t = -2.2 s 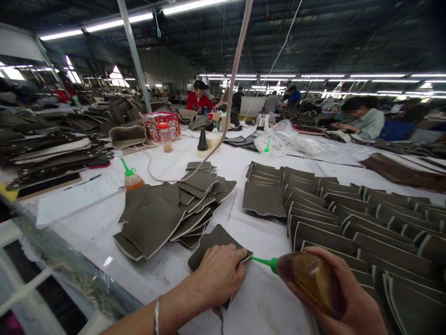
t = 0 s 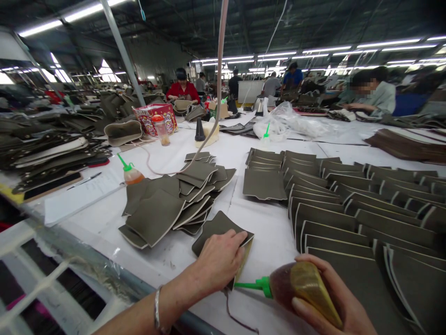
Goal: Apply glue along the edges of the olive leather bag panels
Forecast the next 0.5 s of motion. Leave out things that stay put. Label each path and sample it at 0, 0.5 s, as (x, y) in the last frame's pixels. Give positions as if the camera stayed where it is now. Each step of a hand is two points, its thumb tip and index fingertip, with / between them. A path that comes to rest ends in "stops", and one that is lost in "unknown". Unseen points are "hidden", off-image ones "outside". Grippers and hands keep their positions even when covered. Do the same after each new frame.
amber glue squeeze bottle with green nozzle: (301, 290) (304, 268)
right hand: (296, 286)/(300, 258) (298, 269)/(306, 247)

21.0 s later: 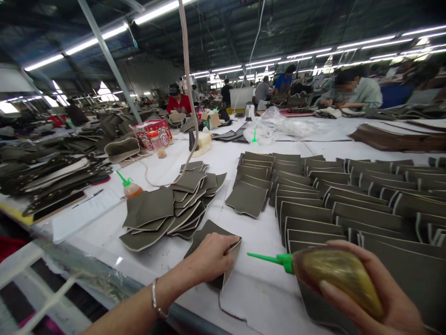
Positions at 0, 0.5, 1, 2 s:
amber glue squeeze bottle with green nozzle: (333, 275) (282, 250) (281, 243) (282, 263)
left hand: (224, 255)/(240, 251) (225, 253)/(243, 240) (227, 253)/(244, 244) (227, 255)/(238, 247)
right hand: (321, 279)/(331, 248) (271, 253)/(280, 229) (272, 246)/(279, 227) (274, 266)/(279, 242)

